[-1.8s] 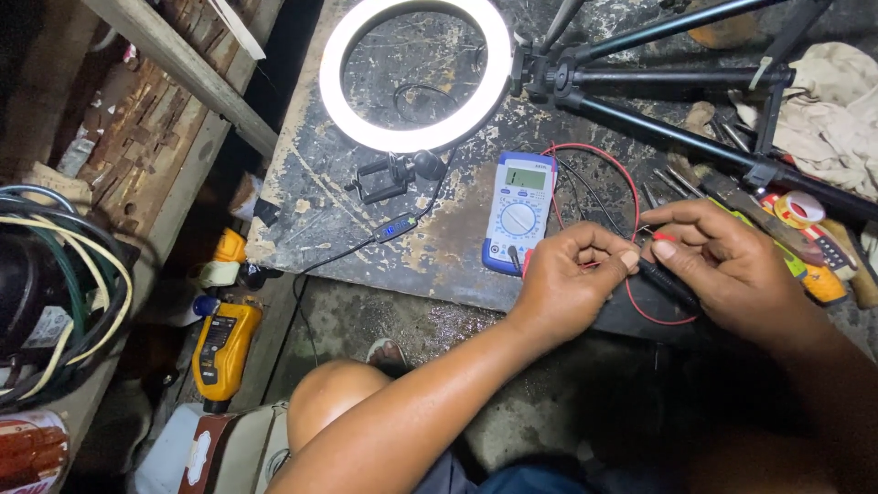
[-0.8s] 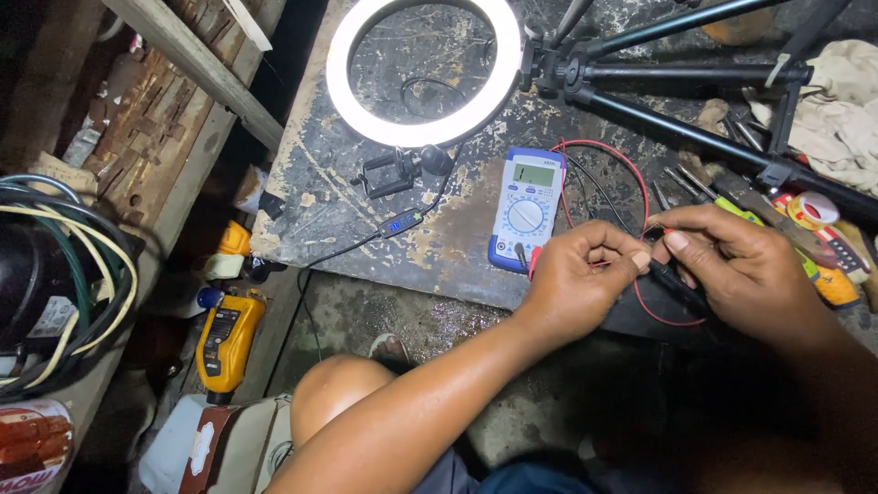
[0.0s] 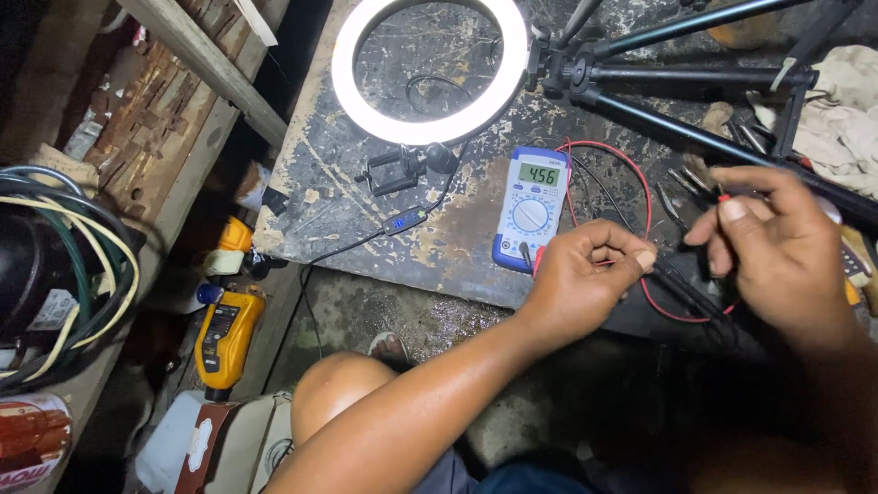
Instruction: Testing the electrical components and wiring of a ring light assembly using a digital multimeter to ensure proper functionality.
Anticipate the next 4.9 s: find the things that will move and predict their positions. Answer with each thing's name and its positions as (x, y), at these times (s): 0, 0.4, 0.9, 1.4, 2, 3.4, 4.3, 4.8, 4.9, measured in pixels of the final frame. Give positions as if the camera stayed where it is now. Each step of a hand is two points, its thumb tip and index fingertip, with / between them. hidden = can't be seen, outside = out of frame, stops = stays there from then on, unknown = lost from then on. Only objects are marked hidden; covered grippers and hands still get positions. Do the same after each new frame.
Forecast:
red multimeter probe: (724, 200) (671, 239) (671, 233) (672, 231) (673, 230) (661, 222) stops
black multimeter probe: (685, 290) (682, 285) (679, 287) (681, 288) (679, 288) (665, 264) (667, 270) (676, 283) (676, 283)
right hand: (727, 202)/(715, 176) (671, 249)/(660, 217) (671, 244)/(659, 224) (673, 238)/(660, 224) (674, 236)/(660, 226) (664, 229)/(652, 218) (661, 230)/(651, 218) (662, 240)/(675, 234) (662, 239)/(666, 213)

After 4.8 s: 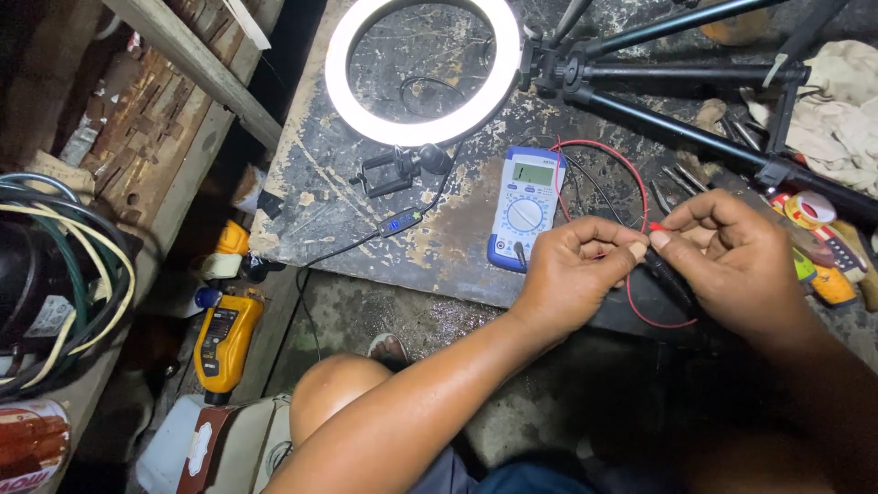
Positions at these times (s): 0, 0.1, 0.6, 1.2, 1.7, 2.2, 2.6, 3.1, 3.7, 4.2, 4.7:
red multimeter probe: (656, 229) (654, 227) (656, 224) (659, 221) (663, 218) (689, 227) (654, 260) (651, 238) (673, 267) (665, 266) (666, 265)
black multimeter probe: (669, 280) (669, 280) (669, 279) (668, 285) (672, 284) (671, 273) (679, 257) (689, 237) (702, 213) (649, 222) (645, 221)
left hand: (643, 248)/(643, 245) (643, 248)/(643, 245) (644, 249)/(644, 245) (642, 250)/(644, 246) (642, 248)/(646, 244) (636, 236)/(637, 233) (633, 233)/(632, 226) (638, 239)/(638, 228) (629, 240)/(631, 236) (633, 241)/(633, 239) (636, 240)/(636, 239)
right hand: (655, 238)/(668, 232) (655, 236)/(659, 211) (657, 234)/(650, 207) (659, 227)/(648, 209) (661, 224)/(650, 206) (686, 239)/(685, 228) (655, 271)/(647, 259) (650, 245)/(645, 233) (697, 227)/(715, 188) (653, 231)/(642, 200) (651, 226)/(641, 210)

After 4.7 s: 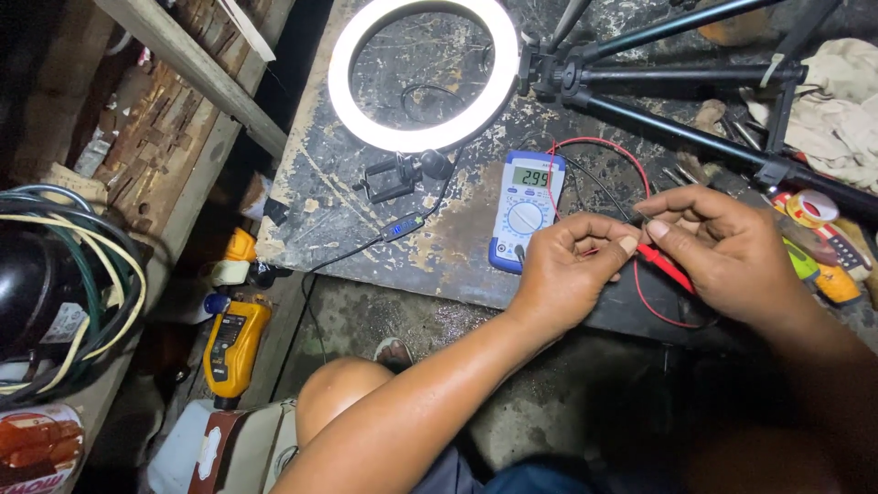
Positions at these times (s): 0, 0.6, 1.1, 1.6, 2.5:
red multimeter probe: (665, 266) (664, 262) (666, 258) (686, 274) (820, 176)
black multimeter probe: (645, 222) (651, 207) (653, 205) (685, 190) (791, 203)
left hand: (635, 242)/(635, 241) (643, 241)/(641, 237) (648, 238)/(644, 237) (641, 239)/(642, 233) (568, 161)/(578, 151)
right hand: (651, 228)/(640, 212) (658, 215)/(645, 202) (665, 211)/(649, 196) (693, 202)/(680, 188) (797, 207)/(802, 199)

